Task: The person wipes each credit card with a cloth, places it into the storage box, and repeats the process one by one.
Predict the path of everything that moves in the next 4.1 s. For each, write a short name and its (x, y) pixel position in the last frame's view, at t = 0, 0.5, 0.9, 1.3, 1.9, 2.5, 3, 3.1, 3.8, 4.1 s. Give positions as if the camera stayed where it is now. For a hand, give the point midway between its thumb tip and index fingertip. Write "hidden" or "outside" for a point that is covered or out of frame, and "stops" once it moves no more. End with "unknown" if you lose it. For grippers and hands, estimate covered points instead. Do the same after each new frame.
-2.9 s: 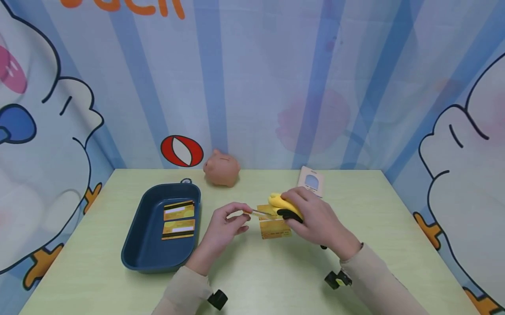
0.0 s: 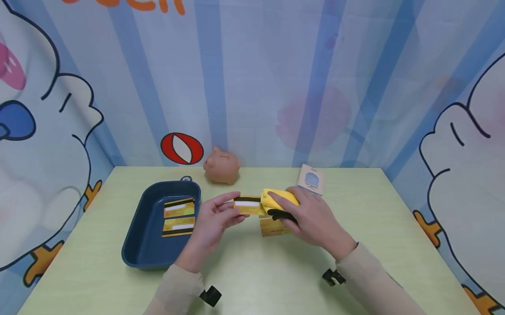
yellow and black cloth: (279, 204) (287, 200) (287, 194) (286, 191) (281, 194) (282, 195) (287, 192) (289, 191) (302, 185) (301, 185)
gold credit card: (249, 206) (230, 201) (195, 206) (174, 214) (180, 223) (181, 225) stops
left hand: (240, 197) (221, 193) (190, 194) (171, 203) (177, 211) (177, 208) (177, 200) (184, 194) (263, 215) (265, 223)
right hand: (273, 203) (278, 199) (279, 194) (277, 190) (273, 193) (274, 194) (279, 191) (280, 191) (296, 183) (296, 183)

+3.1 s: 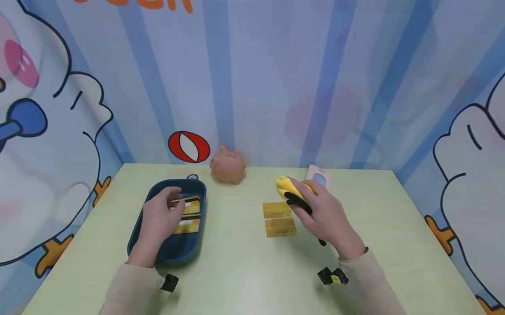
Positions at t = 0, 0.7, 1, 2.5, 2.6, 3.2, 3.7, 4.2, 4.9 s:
yellow and black cloth: (294, 192) (308, 186) (307, 187) (300, 191) (300, 191) (288, 197) (281, 202) (278, 199) (287, 194)
gold credit card: (280, 227) (280, 227) (282, 228) (280, 224) (279, 217) (278, 212) hidden hidden (265, 190)
left hand: (189, 193) (268, 215) (270, 224) (268, 225) (270, 220) (269, 200) (271, 194) (269, 191) (255, 183)
right hand: (286, 191) (302, 184) (302, 184) (295, 188) (295, 188) (282, 194) (273, 201) (269, 201) (279, 195)

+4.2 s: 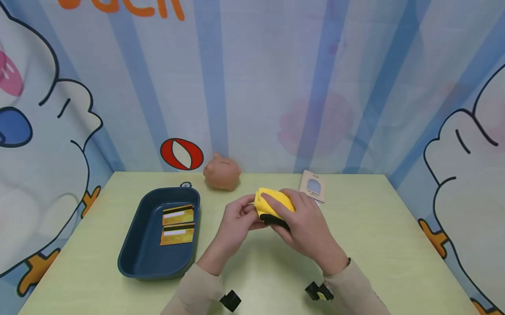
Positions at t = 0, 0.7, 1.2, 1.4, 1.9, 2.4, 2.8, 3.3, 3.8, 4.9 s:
yellow and black cloth: (274, 206) (283, 200) (297, 195) (300, 194) (297, 195) (294, 197) (285, 201) (273, 209) (272, 211) (284, 202)
left hand: (264, 197) (250, 190) (248, 190) (251, 193) (252, 199) (259, 200) (257, 197) (261, 200) (263, 200) (250, 192)
right hand: (265, 207) (275, 202) (286, 195) (291, 192) (289, 193) (285, 194) (277, 200) (264, 210) (261, 211) (273, 202)

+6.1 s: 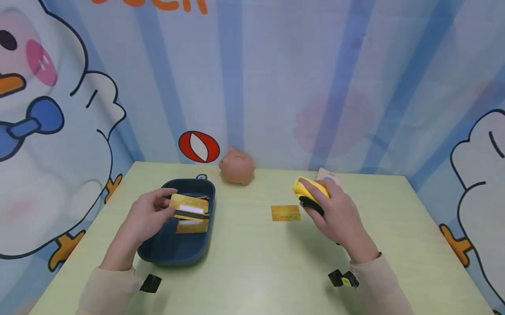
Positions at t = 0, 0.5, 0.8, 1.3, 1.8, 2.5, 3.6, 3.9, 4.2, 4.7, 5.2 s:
yellow and black cloth: (310, 193) (311, 192) (312, 192) (315, 191) (318, 190) (318, 191) (317, 192) (316, 192) (308, 196) (291, 205) (290, 203)
gold credit card: (189, 208) (187, 242) (188, 245) stops
left hand: (182, 195) (182, 225) (182, 227) (232, 211) (272, 208) (276, 204) (277, 208) (280, 205) (282, 200) (282, 196) (281, 193)
right hand: (297, 192) (298, 192) (299, 191) (303, 190) (304, 190) (305, 189) (304, 190) (302, 190) (295, 194) (281, 205) (281, 203)

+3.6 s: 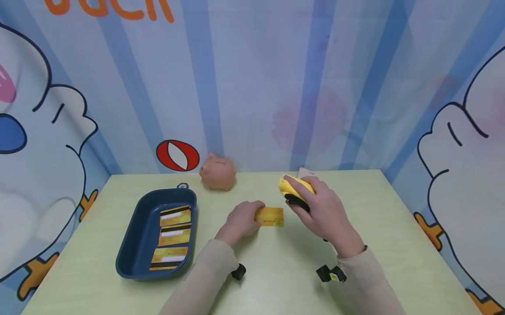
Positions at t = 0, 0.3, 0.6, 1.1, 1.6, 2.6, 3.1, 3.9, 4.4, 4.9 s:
yellow and black cloth: (296, 192) (295, 192) (287, 196) (272, 206) (271, 204) (287, 196) (291, 194) (290, 195) (273, 204) (272, 202)
gold credit card: (270, 216) (270, 214) (270, 209) hidden hidden (256, 195) (255, 199) (262, 205) hidden hidden
left hand: (261, 211) (263, 207) (264, 202) (263, 198) (262, 195) (245, 188) (247, 192) (254, 199) (262, 197) (259, 195)
right hand: (284, 191) (282, 191) (275, 196) (262, 207) (262, 205) (276, 198) (278, 194) (277, 195) (264, 203) (264, 203)

